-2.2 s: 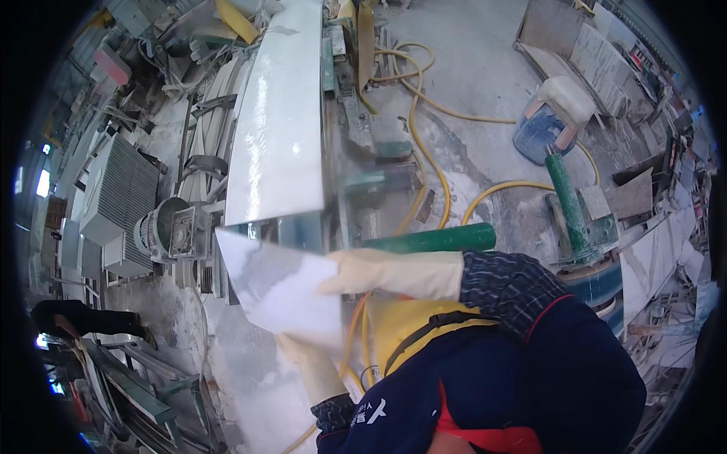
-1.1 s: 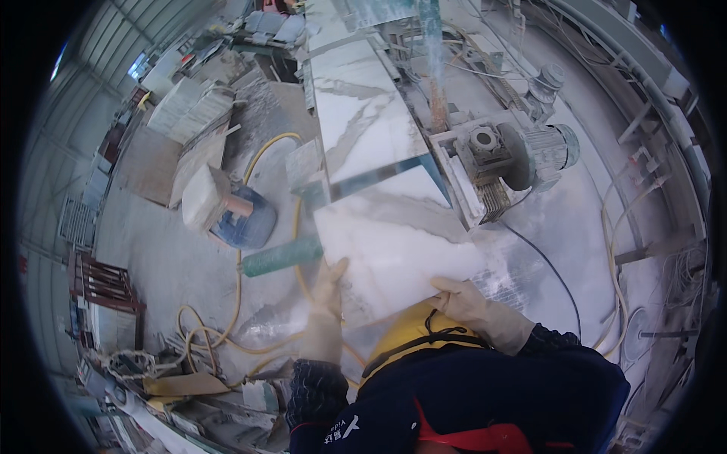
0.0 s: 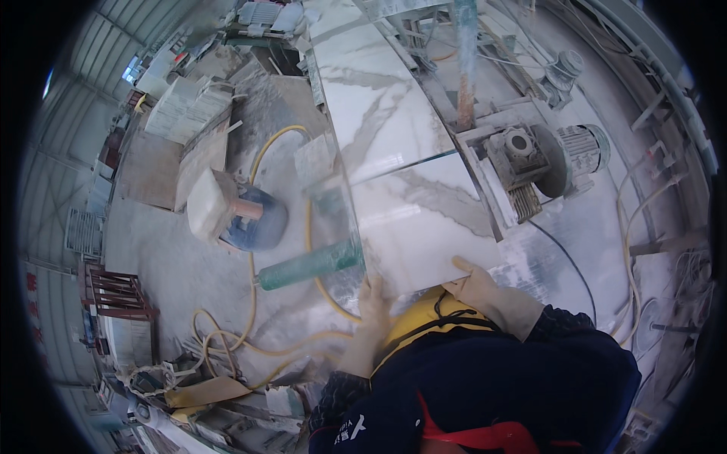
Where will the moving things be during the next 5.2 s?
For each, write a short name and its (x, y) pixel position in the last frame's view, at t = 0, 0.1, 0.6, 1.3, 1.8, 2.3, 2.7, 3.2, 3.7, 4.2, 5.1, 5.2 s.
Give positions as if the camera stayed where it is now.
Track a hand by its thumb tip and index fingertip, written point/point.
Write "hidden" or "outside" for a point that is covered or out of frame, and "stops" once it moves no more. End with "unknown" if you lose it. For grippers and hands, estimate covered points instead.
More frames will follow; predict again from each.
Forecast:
white marble tile with grey veins: (420, 224) (422, 221) (424, 214) (415, 204) (402, 218) (401, 222) (371, 264) (380, 298) (380, 298) (380, 298) hidden hidden
left hand: (383, 278)/(383, 271) (392, 281)/(386, 272) (379, 272)/(382, 273) (381, 263)/(382, 261) (368, 371)/(366, 362) (381, 417)/(380, 413) outside outside outside outside outside outside
right hand: (452, 264)/(442, 263) (452, 264)/(443, 261) (449, 263)/(440, 259) (453, 251)/(443, 253) (437, 275)/(428, 280) (393, 266)/(374, 259) (469, 225)/(452, 212) (511, 248)/(512, 239) (422, 273)/(417, 268) (457, 277)/(458, 274) (314, 368)/(315, 371) (315, 371)/(319, 374)

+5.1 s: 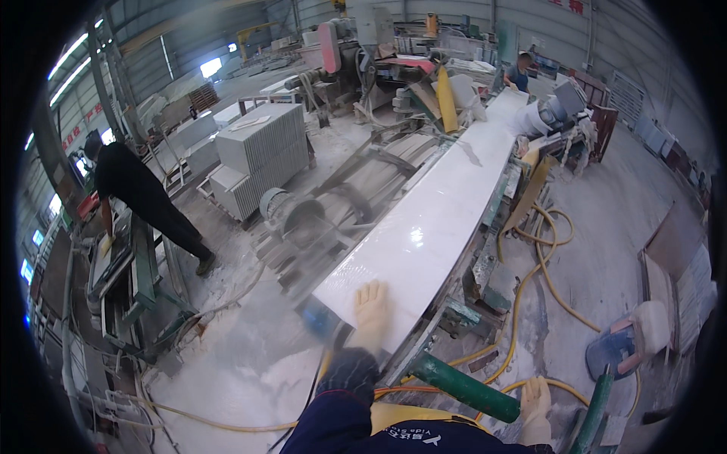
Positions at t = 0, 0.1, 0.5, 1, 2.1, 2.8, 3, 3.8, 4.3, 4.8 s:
plain white marble tile: (375, 293) (377, 288) (373, 294) (373, 298) (361, 304) (361, 300) (363, 301) (368, 305) (363, 305) (367, 311)
left hand: (389, 302)/(384, 287) (390, 298)/(384, 282) (390, 302)/(384, 286) (385, 303)/(381, 287) (382, 306)/(379, 292) (379, 311)/(375, 296) (379, 312)/(374, 297) (372, 319)/(367, 302) (373, 325)/(367, 308) (322, 340)/(320, 335)
right hand: (542, 380)/(537, 377) (537, 376)/(533, 378) (524, 380)/(521, 385) (524, 385)/(520, 380) (519, 377)/(516, 371) (517, 379)/(517, 372) (516, 379)/(515, 371) (433, 330)/(432, 325) (413, 317)/(410, 314) (396, 327)/(394, 322)

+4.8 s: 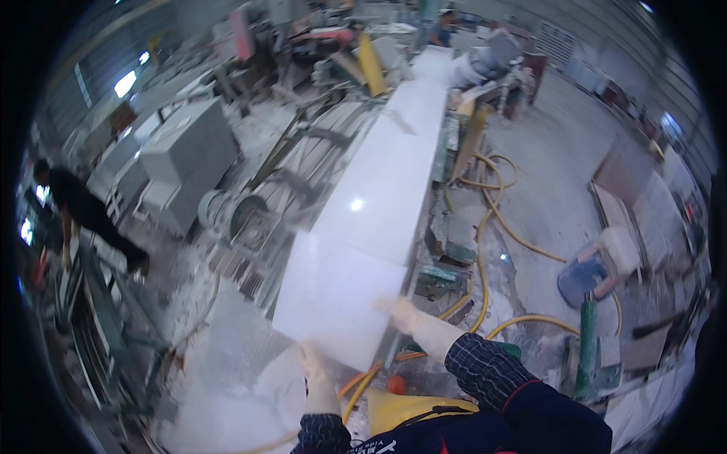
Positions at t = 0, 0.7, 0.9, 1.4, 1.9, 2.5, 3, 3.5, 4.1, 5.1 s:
plain white marble tile: (338, 297) (537, 354) (581, 421) outside (596, 449) (612, 445) (608, 440) (610, 440) (631, 433) (615, 438)
left hand: (302, 339)/(297, 334) (467, 308)/(469, 314) (549, 354)/(547, 356) (582, 396)/(575, 400) (562, 408)/(555, 404) (572, 406)/(565, 402) (565, 406)/(562, 400) (564, 404)/(557, 403) (547, 380)/(542, 380) (477, 353)/(471, 350)
right hand: (373, 306)/(368, 301) (511, 398)/(511, 380) (526, 440)/(527, 429) outside outside/(531, 445) outside/(551, 445) (537, 453)/(535, 440) (540, 449)/(538, 444) outside/(553, 441) (549, 450)/(548, 443)

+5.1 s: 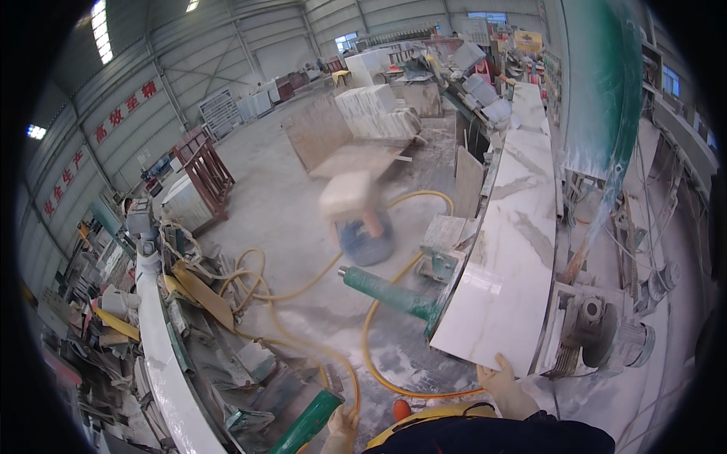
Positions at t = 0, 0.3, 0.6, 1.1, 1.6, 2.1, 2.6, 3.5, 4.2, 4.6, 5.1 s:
plain white marble tile: (496, 312) (504, 308) (507, 308) (476, 331) (449, 350) (409, 352) stops
plain white marble tile: hidden hidden hidden hidden (185, 434) (185, 434) outside outside outside outside outside
left hand: (339, 406)/(340, 405) (335, 421)/(342, 418) (335, 433)/(337, 426) (307, 427)/(311, 420) (218, 443)/(216, 438) outside/(225, 451) (234, 446)/(223, 440) (224, 428)/(213, 424) outside stops
right hand: (496, 355)/(489, 352) (493, 357)/(481, 356) (489, 361)/(477, 358) (507, 346)/(496, 343) (516, 335)/(504, 340) (511, 342)/(502, 339) (473, 329)/(464, 330) (436, 352)/(430, 356) (195, 368)/(187, 354) (133, 335)/(127, 321) (142, 333)/(138, 318)

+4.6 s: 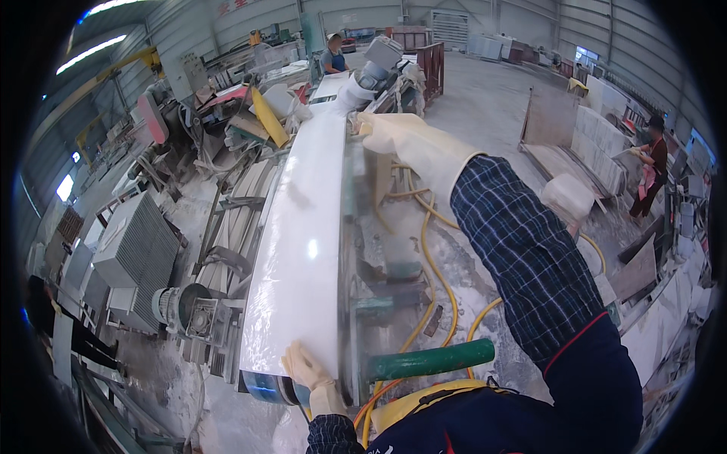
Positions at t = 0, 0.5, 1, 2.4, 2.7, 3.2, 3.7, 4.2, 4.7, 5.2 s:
plain white marble tile: (291, 331) (287, 329) (281, 328) (287, 346) (272, 349) (253, 363) (239, 380) (258, 351) (265, 351) (268, 356)
left hand: (304, 349)/(300, 343) (304, 353)/(300, 347) (304, 358)/(299, 352) (304, 366)/(301, 362) (306, 369)/(303, 364) (308, 370)/(306, 367) (311, 371)/(306, 368) (312, 382)/(298, 374) (312, 386)/(298, 378) (311, 390)/(297, 381)
right hand: (370, 140)/(364, 122) (375, 148)/(375, 129) (370, 149)/(362, 136) (360, 237)/(350, 212) (464, 360)/(461, 365) (420, 368)/(419, 370) (409, 379)/(405, 382) (423, 382)/(418, 383) (431, 379)/(426, 378) (430, 379)/(425, 378)

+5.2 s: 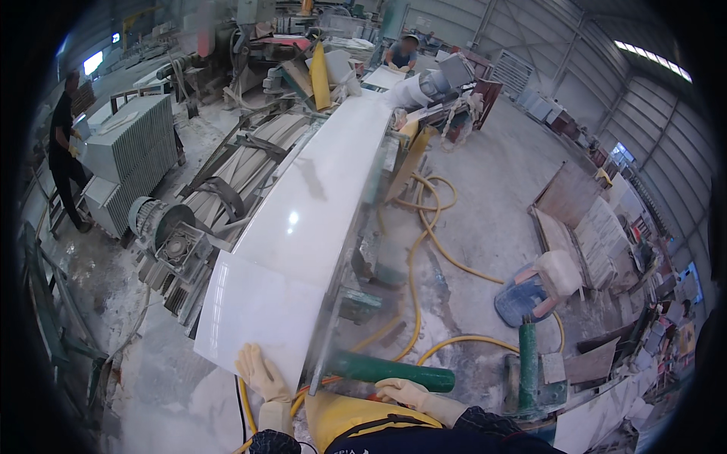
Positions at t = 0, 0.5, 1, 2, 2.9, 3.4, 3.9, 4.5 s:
plain white marble tile: (259, 320) (259, 321) (260, 323) (440, 364) outside outside (528, 451) (525, 449)
left hand: (266, 362)/(255, 348) (258, 367)/(238, 358) (250, 371)/(236, 371) (373, 356)/(378, 364) (514, 422)/(500, 425) (514, 427)/(503, 427) (522, 420)/(515, 417) (518, 420)/(509, 419)
right hand: (383, 390)/(377, 387) (385, 388)/(377, 385) (312, 310)/(307, 304) (453, 421)/(451, 406) outside outside outside outside

